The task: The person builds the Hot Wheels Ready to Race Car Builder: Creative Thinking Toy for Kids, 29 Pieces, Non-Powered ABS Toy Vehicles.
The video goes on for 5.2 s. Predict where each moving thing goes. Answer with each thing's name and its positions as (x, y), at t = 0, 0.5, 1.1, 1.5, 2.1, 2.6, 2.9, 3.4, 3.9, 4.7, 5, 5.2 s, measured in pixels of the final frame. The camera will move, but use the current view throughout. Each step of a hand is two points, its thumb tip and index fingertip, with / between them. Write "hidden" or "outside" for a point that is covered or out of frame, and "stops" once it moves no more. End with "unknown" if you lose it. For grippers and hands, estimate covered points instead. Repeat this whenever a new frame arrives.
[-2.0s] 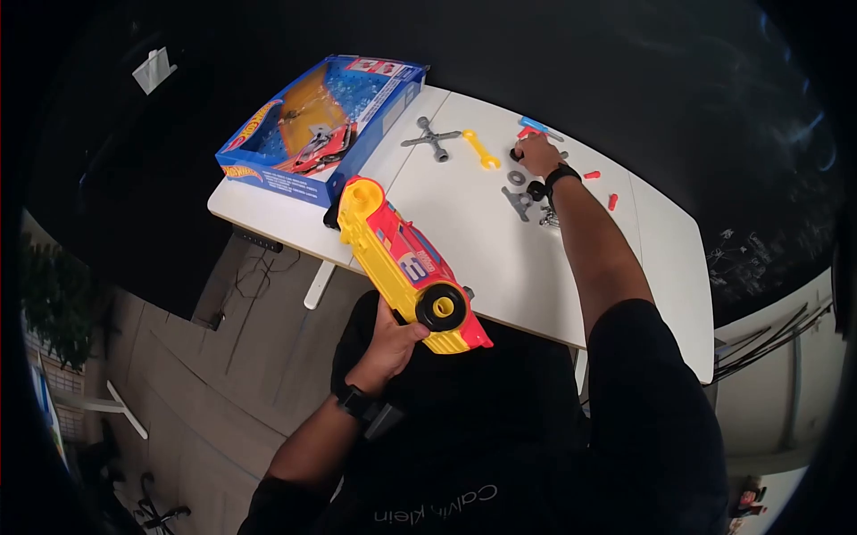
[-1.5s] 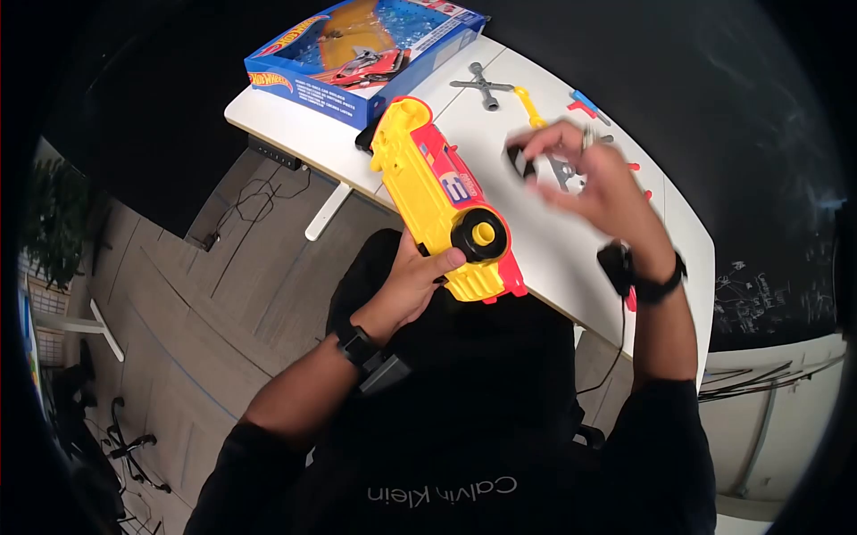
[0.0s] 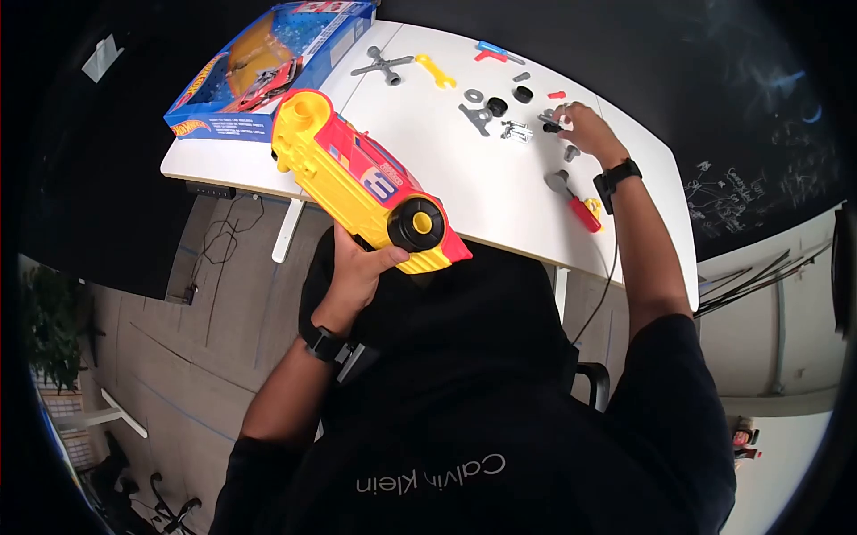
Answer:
black bolt: (550, 127) (558, 104) (410, 231) (383, 232) (421, 230) (404, 240) (414, 241) (422, 234) (443, 234) (449, 238) (456, 249) (455, 239)
left hand: (407, 247)/(372, 182) (402, 240)/(369, 185) (412, 237)/(382, 179) (410, 235)/(376, 175) (417, 239)/(380, 171) (415, 244)/(380, 176) (416, 249)/(381, 179) (424, 251)/(378, 182) (426, 255)/(383, 179) (427, 246)/(393, 182) (432, 254)/(399, 183) (404, 230)/(382, 186)
right hand: (564, 131)/(563, 120) (561, 108)/(557, 98) (448, 219)/(436, 199) (427, 220)/(432, 206) (454, 208)/(478, 208) (441, 237)/(434, 214) (451, 236)/(438, 223) (447, 231)/(441, 217) (458, 237)/(483, 227) (455, 257)/(446, 205) (445, 268)/(443, 197) (441, 267)/(437, 189)

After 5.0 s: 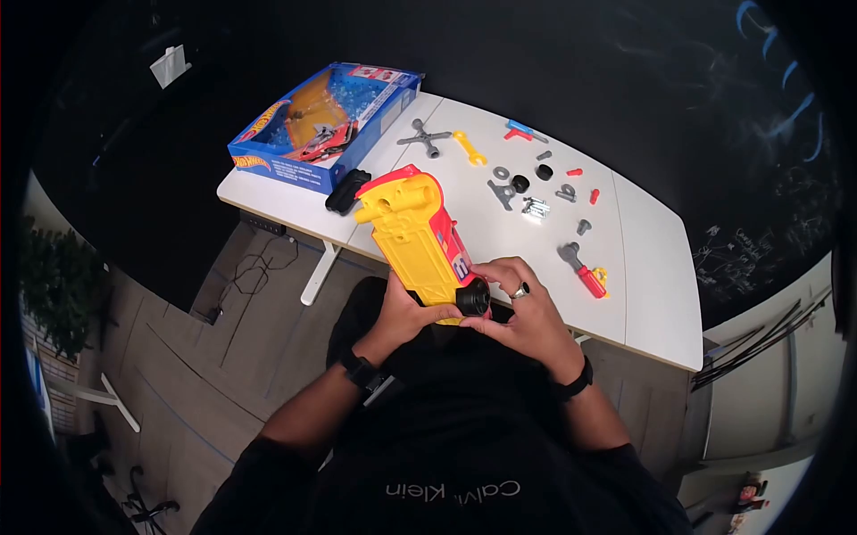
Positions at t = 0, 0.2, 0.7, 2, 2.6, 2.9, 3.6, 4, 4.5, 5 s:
red and yellow toy car: (418, 245) (416, 244) (420, 253) (431, 290) (442, 308) (445, 308) (431, 296) (430, 299) (439, 307) (444, 305)
black toy wheel: (520, 183) (520, 183) (520, 183) (503, 161) (452, 264) (454, 270) (435, 247) (433, 249) (445, 259) (445, 254)
gray washer: (501, 173) (501, 173) (501, 173) (501, 173) (501, 173) (501, 173) (460, 163) (436, 244) (445, 249) (453, 254)
left hand: (461, 306)/(439, 247) (439, 286)/(423, 248) (417, 267)/(419, 244) (418, 262)/(424, 245) (440, 276)/(443, 256) (442, 277)/(447, 262) (417, 254)/(427, 246) (426, 260)/(432, 244) (444, 273)/(441, 256) (438, 266)/(441, 256)
right hand: (470, 318)/(474, 261) (467, 316)/(470, 255) (479, 313)/(476, 261) (505, 179)/(512, 158) (460, 284)/(471, 254) (544, 170)/(548, 166) (461, 176)/(457, 154) (438, 261)/(432, 229) (444, 241)/(460, 257) (575, 202)/(575, 191)

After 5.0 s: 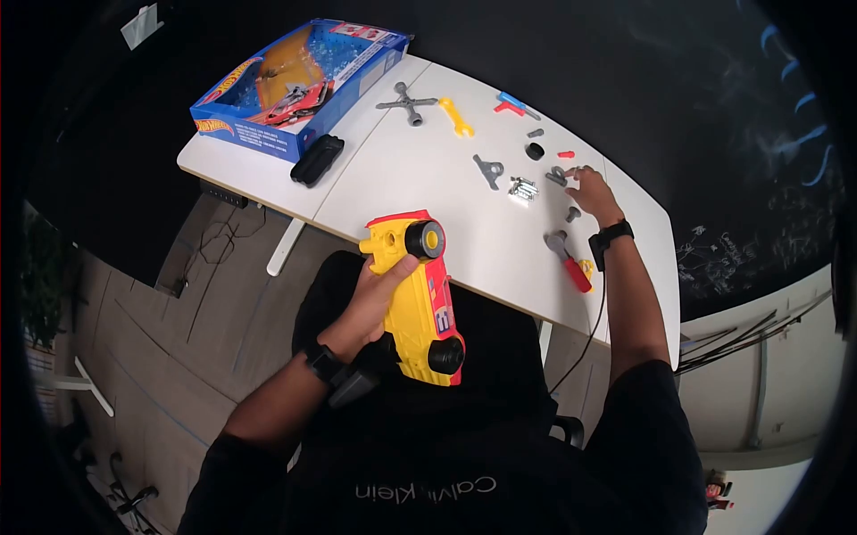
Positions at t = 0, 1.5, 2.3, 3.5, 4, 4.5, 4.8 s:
red and yellow toy car: (419, 298) (409, 295) (411, 297) (415, 301) (413, 301) (422, 298) (427, 282)
black toy wheel: (423, 239) (416, 231) (421, 235) (430, 248) (434, 253) (440, 251) (447, 224)
gray washer: (433, 239) (429, 229) (435, 232) (443, 246) (449, 251) (450, 251) hidden
gray bolt: (556, 178) (446, 231) (434, 234) (446, 246) (451, 253) (457, 252) (461, 219)
left hand: (415, 254)/(419, 240) (406, 244)/(418, 236) (410, 249)/(413, 233) (423, 262)/(420, 240) (425, 270)/(420, 239) (431, 269)/(424, 241) (412, 254)/(416, 238)
right hand: (567, 186)/(568, 175) (464, 240)/(460, 222) (426, 235)/(443, 233) (444, 240)/(449, 242) (445, 260)/(453, 252) (461, 256)/(466, 250) (438, 297)/(459, 254)

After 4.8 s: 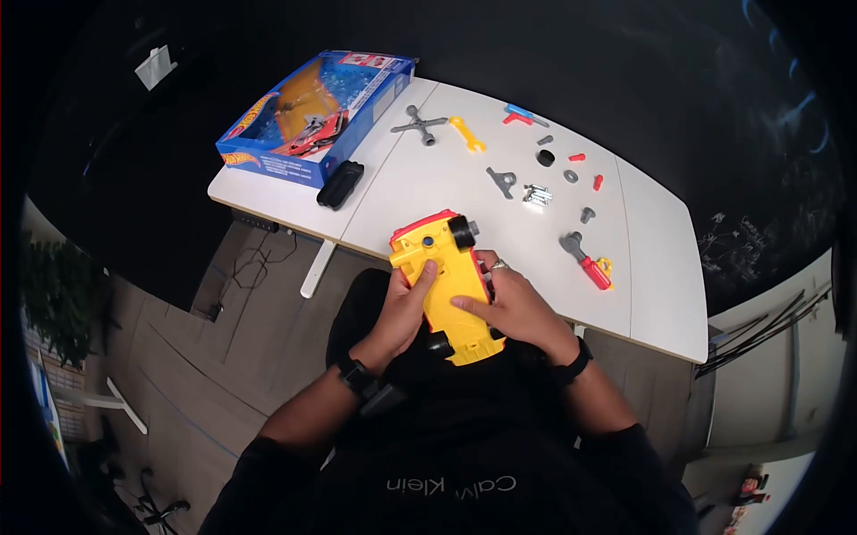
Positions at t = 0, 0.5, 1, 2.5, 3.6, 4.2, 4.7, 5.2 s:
red and yellow toy car: (446, 288) (434, 328) (435, 321) (447, 323) stops
black toy wheel: (461, 233) (440, 253) (440, 252) hidden hidden hidden hidden hidden
black toy wheel: (545, 158) (545, 158) (545, 157) (438, 261) (440, 259) (440, 265) stops
gray washer: (570, 175) (570, 175) hidden (572, 174) (428, 258) stops
left hand: (430, 262)/(434, 249) (400, 285)/(448, 251) (425, 278)/(433, 242) (417, 260)/(439, 260) (426, 261)/(435, 248) (428, 267)/(448, 251) (415, 263)/(444, 264) (416, 262)/(443, 266)
right hand: (456, 299)/(475, 260) (470, 330)/(460, 328) (546, 162)/(541, 145) (570, 180)/(567, 167) (437, 260)/(426, 230) (442, 241)/(452, 249) (472, 232)/(468, 228) (581, 200)/(593, 198)

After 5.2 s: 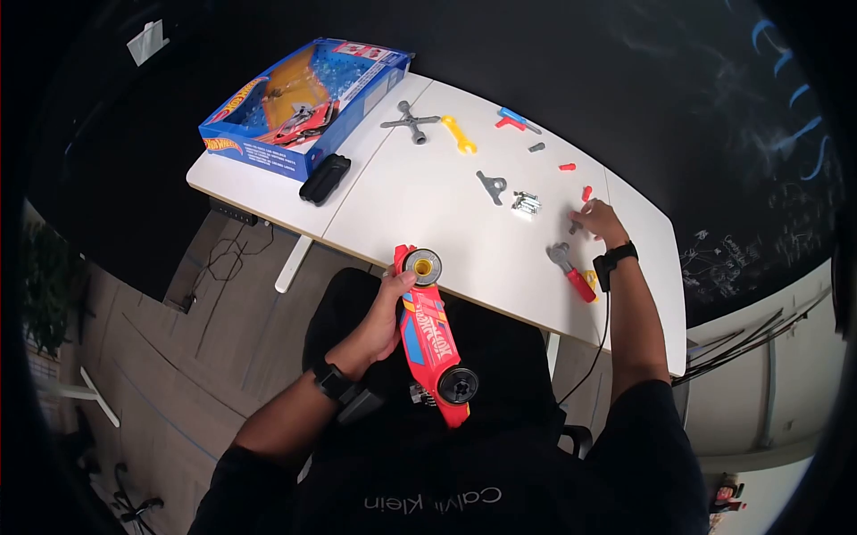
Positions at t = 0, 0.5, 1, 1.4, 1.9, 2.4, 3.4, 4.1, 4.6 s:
red and yellow toy car: (430, 336) (423, 330) (410, 318) (425, 322) (427, 326) (428, 329) (432, 330) stops
black toy wheel: (422, 267) (412, 267) (394, 261) (415, 259) (424, 262) (431, 268) (441, 275) (443, 277) (449, 285)
gray washer: (423, 266) (414, 266) (395, 260) (417, 257) (429, 262) (436, 268) (445, 274) (447, 277) (453, 284)
gray bolt: (536, 147) (534, 140) (537, 139) (350, 219) (351, 311) (343, 320) hidden (396, 316) (422, 312)
left hand: (404, 267)/(430, 272) (395, 266)/(419, 269) (376, 260)/(410, 254) (402, 260)/(396, 247) (415, 266)/(397, 253) (425, 274)/(405, 257) (436, 281)/(411, 259) (440, 289)/(415, 261) (446, 298)/(415, 265)
right hand: (571, 211)/(582, 209) (549, 150)/(533, 139) (543, 138)/(544, 127) (473, 233)/(450, 216) (433, 281)/(419, 269) (431, 278)/(445, 274) (446, 289)/(459, 272) (462, 284)/(466, 267) (463, 287)/(465, 288)

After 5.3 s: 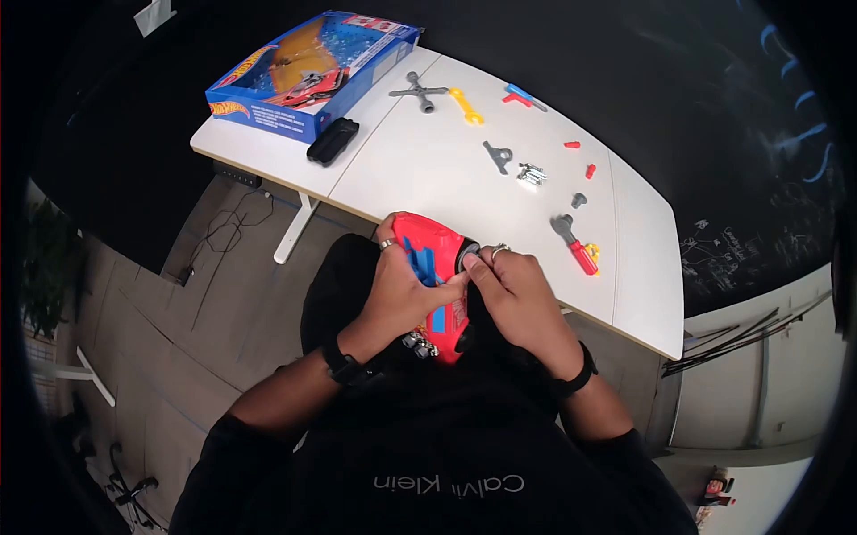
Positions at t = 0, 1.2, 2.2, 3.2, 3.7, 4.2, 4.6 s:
red and yellow toy car: (431, 285) (431, 291) (433, 288) (404, 270) (432, 284) (436, 286) (428, 286)
black toy wheel: hidden (460, 218) (464, 221) (421, 192) (446, 203) (460, 219) (457, 222)
black toy wheel: (465, 257) (393, 227) (387, 231) (347, 217) (379, 220) (391, 226) (386, 225)
gray bolt: hidden hidden (477, 218) (435, 188) (459, 201) (474, 217) (469, 220)
gray bolt: hidden (378, 229) (373, 234) (334, 223) (356, 225) (378, 227) (373, 226)
small yellow plastic part: (592, 251) (592, 251) (592, 251) (592, 251) (592, 251) (596, 253) (629, 223)
left hand: (461, 272)/(412, 219) (364, 209)/(450, 220) (365, 207)/(449, 210) (327, 195)/(421, 185) (368, 210)/(450, 207) (430, 246)/(456, 235) (411, 238)/(441, 237)
right hand: (471, 260)/(484, 279) (455, 308)/(454, 296) (519, 158)/(525, 140) (566, 211)/(562, 206) (473, 348)/(474, 307) (597, 249)/(604, 243) (639, 220)/(639, 217)

